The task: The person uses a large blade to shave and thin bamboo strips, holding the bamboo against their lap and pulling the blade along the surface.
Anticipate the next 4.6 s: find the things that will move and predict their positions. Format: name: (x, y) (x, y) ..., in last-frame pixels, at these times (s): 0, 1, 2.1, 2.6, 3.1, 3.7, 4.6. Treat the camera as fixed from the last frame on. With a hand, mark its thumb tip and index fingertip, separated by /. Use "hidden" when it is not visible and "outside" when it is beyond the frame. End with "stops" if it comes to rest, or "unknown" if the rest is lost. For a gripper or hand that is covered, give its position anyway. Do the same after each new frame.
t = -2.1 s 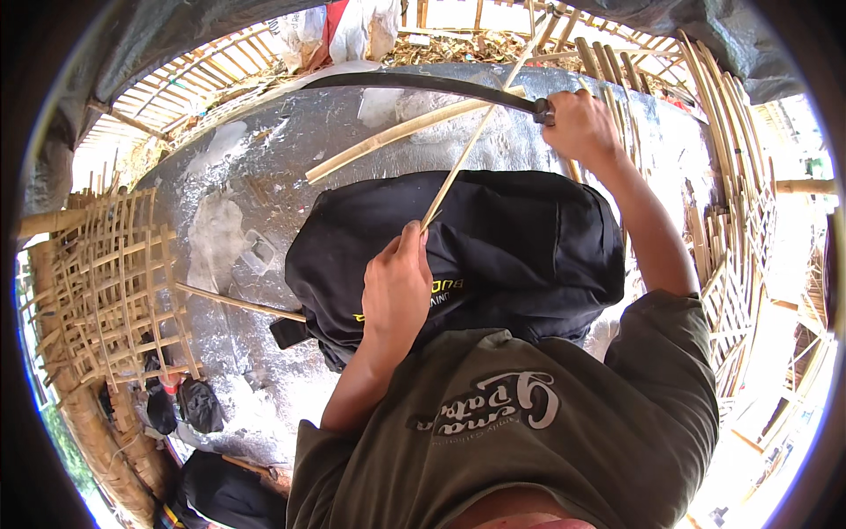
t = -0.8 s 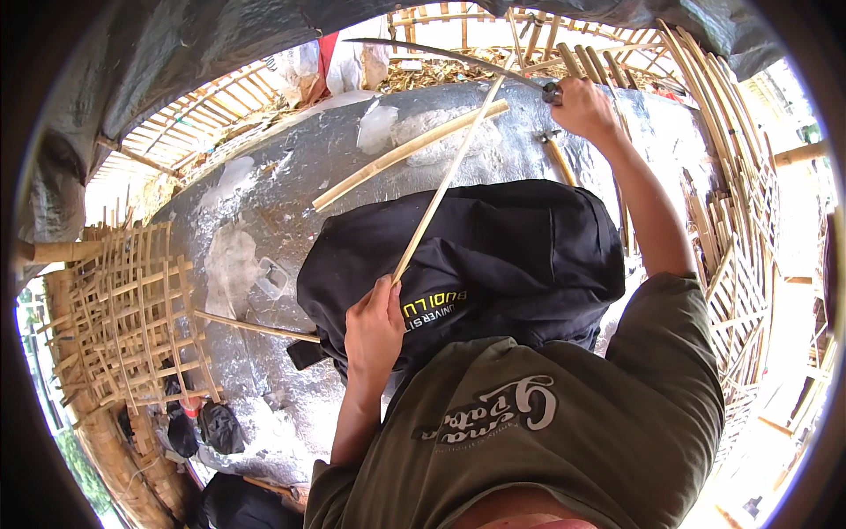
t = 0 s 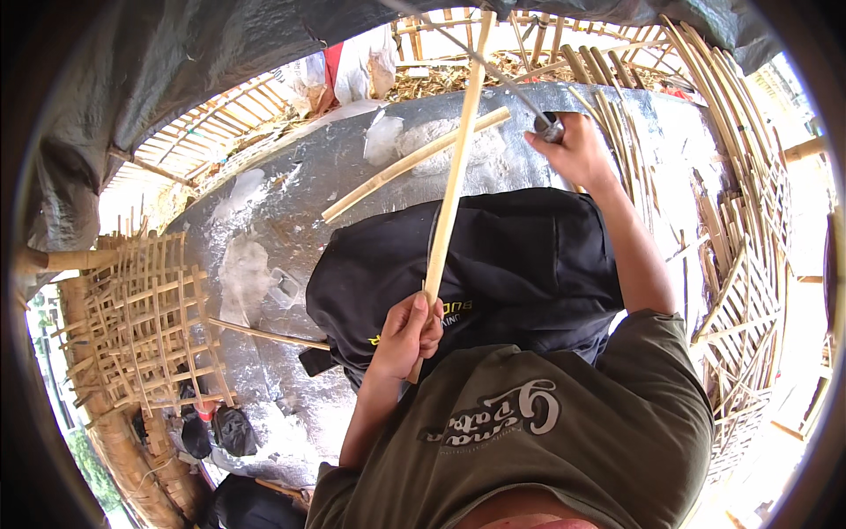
long dark machete: (486, 66) (586, 26) (594, 50) (565, 61) (545, 60) (508, 29) (415, 88)
thin flat bamboo strip: (453, 192) (483, 212) (519, 252) (509, 252) (491, 232) (419, 191) (442, 225)
left hand: (420, 294)/(439, 316) (426, 320)/(428, 348) (420, 344)/(418, 367) (419, 338)/(416, 363) (411, 323)/(408, 349) (370, 287)/(378, 315) (390, 310)/(394, 334)
right hand: (529, 132)/(548, 136) (581, 84)/(584, 90) (615, 107)/(587, 112) (596, 140)/(590, 126) (562, 119)/(561, 116) outside (485, 121)/(501, 108)

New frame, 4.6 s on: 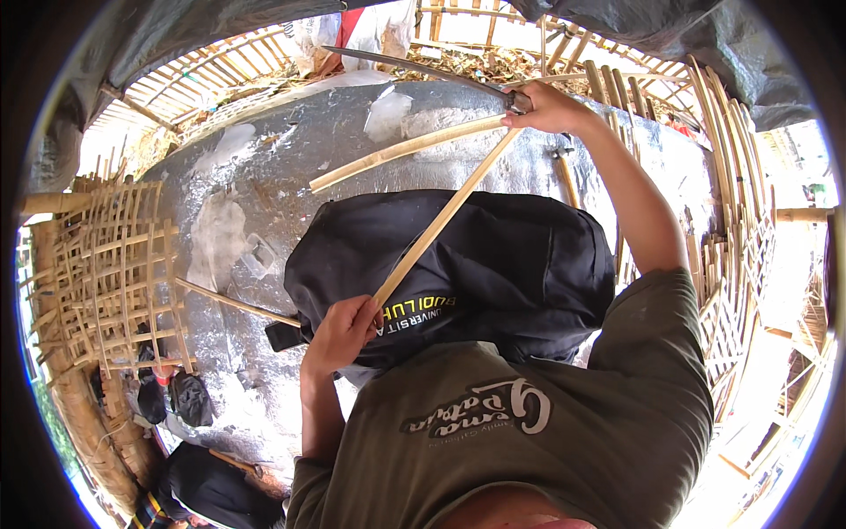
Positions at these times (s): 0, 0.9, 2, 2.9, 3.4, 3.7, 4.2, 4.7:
long dark machete: (436, 73) (536, 15) (488, 83) (527, 110) (565, 114) (551, 111) (412, 136) (440, 130)
thin flat bamboo strip: (440, 221) (415, 189) (420, 179) (449, 46) (405, 91) (461, 128) (509, 143) (516, 165)
left hand: (374, 300)/(374, 325) (364, 287)/(374, 311) (352, 237)/(326, 224) (491, 140)/(493, 147) (437, 128)/(452, 146) (450, 181)/(454, 208) (472, 228)/(470, 236) (473, 253)/(469, 265)
right hand: (501, 121)/(519, 111) outside/(556, 3) (531, 159)/(535, 138) (499, 172)/(494, 180) (527, 186)/(522, 193) (534, 188)/(546, 197) (497, 209)/(516, 207) (533, 197)/(538, 186)

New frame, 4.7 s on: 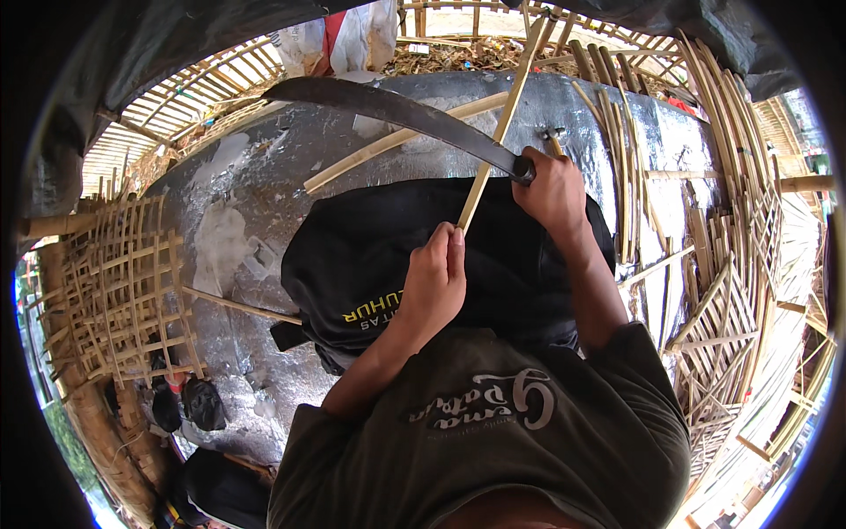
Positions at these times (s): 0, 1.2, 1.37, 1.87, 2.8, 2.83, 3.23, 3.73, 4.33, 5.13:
long dark machete: (420, 118) (477, 13) outside (396, 38) outside outside (534, 1) (415, 22) outside (442, 8)
thin flat bamboo strip: (496, 143) (466, 131) (433, 91) (426, 60) (443, 77) (444, 81) (449, 82) (449, 74) (479, 80) (467, 68)
left hand: (459, 234)/(456, 248) (425, 217)/(429, 238) (408, 171)/(415, 189) (412, 108)/(412, 118) (424, 128)/(431, 143) (426, 129)/(433, 145) (428, 129)/(444, 148) (431, 131)/(432, 144) (447, 141)/(451, 156) (437, 138)/(442, 149)
right hand: (520, 176)/(524, 164) (536, 70)/(543, 62) (510, 45)/(518, 40) (477, 70)/(480, 64) (515, 24)/(519, 16) (521, 18)/(526, 11) (535, 16)/(544, 12) (509, 44)/(508, 34) (566, 13)/(571, 5) (546, 42)/(540, 29)

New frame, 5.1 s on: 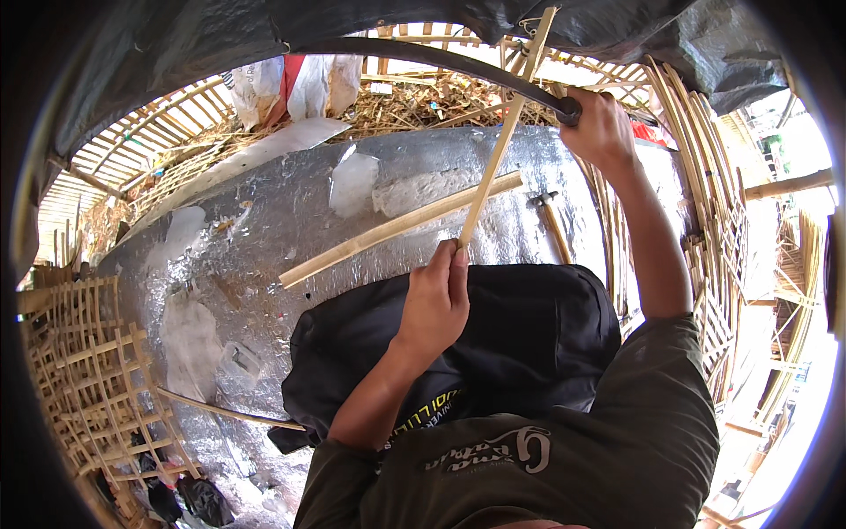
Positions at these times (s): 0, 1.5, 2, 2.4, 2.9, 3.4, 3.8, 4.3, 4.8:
long dark machete: (449, 60) (568, 37) (520, 45) (533, 33) (633, 47) (531, 25) (622, 64) (619, 66) (572, 51)
thin flat bamboo strip: (496, 159) (552, 194) (545, 178) (544, 181) (546, 172) (533, 173) (551, 181) (534, 177) (562, 186)
left hand: (463, 253)/(466, 262) (495, 286)/(501, 287) (493, 280)/(500, 287) (490, 278)/(498, 284) (484, 269)/(495, 278) (481, 270)/(482, 268) (488, 277)/(496, 280) (488, 270)/(504, 286) (496, 287)/(504, 300)
right hand: (572, 117)/(565, 98) (633, 104)/(635, 96) (614, 113)/(616, 99) (627, 104)/(625, 80) (650, 96)/(654, 92) (619, 105)/(615, 92) (644, 92)/(647, 82) (643, 119)/(641, 103) (644, 117)/(641, 96)

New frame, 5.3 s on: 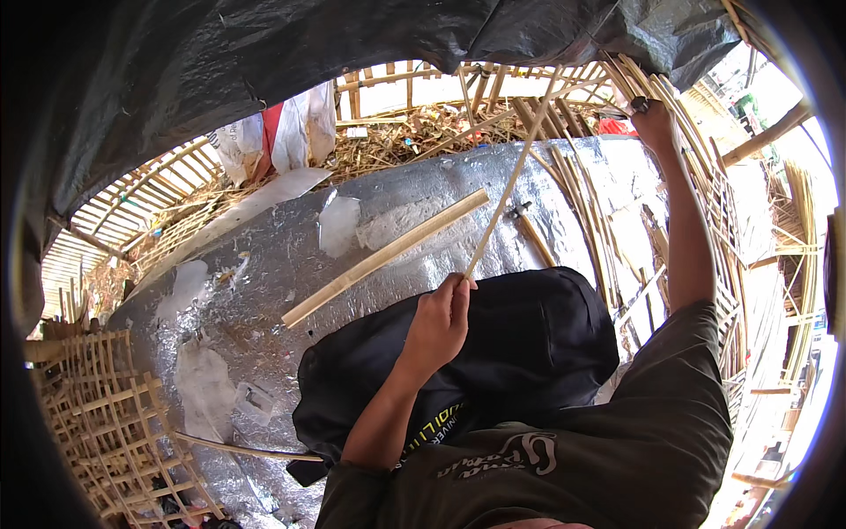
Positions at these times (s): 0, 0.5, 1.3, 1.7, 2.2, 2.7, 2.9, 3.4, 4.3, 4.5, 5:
long dark machete: (621, 79) (521, 96) (419, 204) (426, 198) (433, 158) (439, 135) (504, 78) (564, 99) (498, 107) (564, 96) (620, 88)
thin flat bamboo strip: (508, 189) (479, 192) (491, 189) (490, 193) (485, 185) (488, 189) (489, 191) (489, 189) (523, 208) (522, 207) (512, 195)
left hand: (463, 284)/(469, 289) (449, 279)/(442, 281) (449, 278)/(450, 275) (454, 282)/(459, 279) (448, 284)/(447, 275) (454, 290)/(451, 277) (453, 291)/(449, 279) (453, 287)/(446, 275) (469, 297)/(466, 283) (466, 298)/(463, 287) (469, 286)/(473, 286)
right hand: (635, 108)/(637, 101) (594, 157)/(583, 141) (536, 230)/(536, 220) (541, 219)/(544, 205) (551, 188)/(552, 174) (560, 160)/(558, 142) (591, 135)/(590, 121) (601, 141)/(601, 132) (596, 162)/(593, 145) (611, 146)/(611, 132) (640, 137)/(644, 131)

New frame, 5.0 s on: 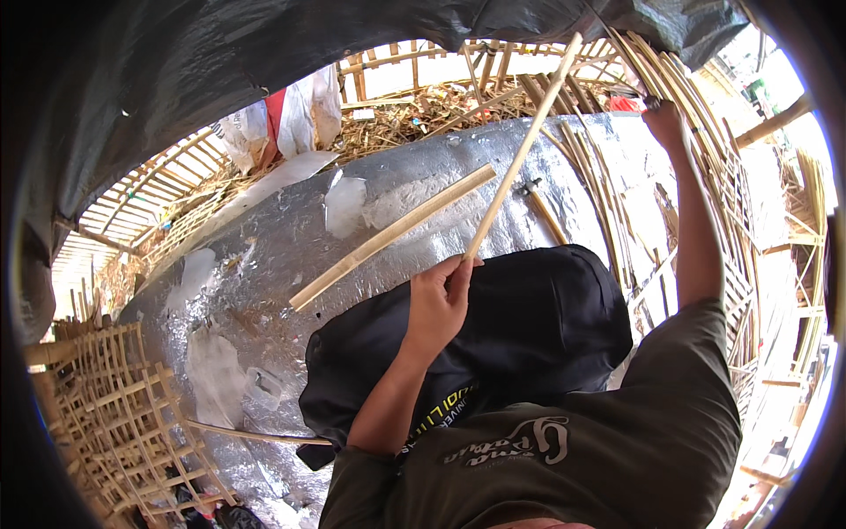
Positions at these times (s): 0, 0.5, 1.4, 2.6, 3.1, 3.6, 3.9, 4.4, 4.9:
long dark machete: (624, 60) (547, 91) (435, 112) (576, 20) (489, 75) (445, 66) (608, 32) (435, 99) (587, 55)
thin flat bamboo strip: (514, 168) (490, 173) (497, 172) (503, 181) (489, 177) (508, 169) (488, 182) (478, 181) (524, 195)
left hand: (472, 263)/(477, 263) (466, 256)/(477, 277) (466, 269)/(464, 288) (464, 274)/(469, 309) (464, 267)/(482, 273) (471, 281)/(483, 273) (465, 277)/(481, 272) (460, 269)/(473, 259) (484, 284)/(496, 274)
right hand: (648, 110)/(651, 103) (582, 149)/(581, 132) (569, 137)/(569, 127) (601, 59)/(608, 49) (586, 125)/(579, 110) (584, 107)/(580, 90) (618, 55)/(625, 51) (560, 137)/(550, 116) (603, 70)/(606, 65)

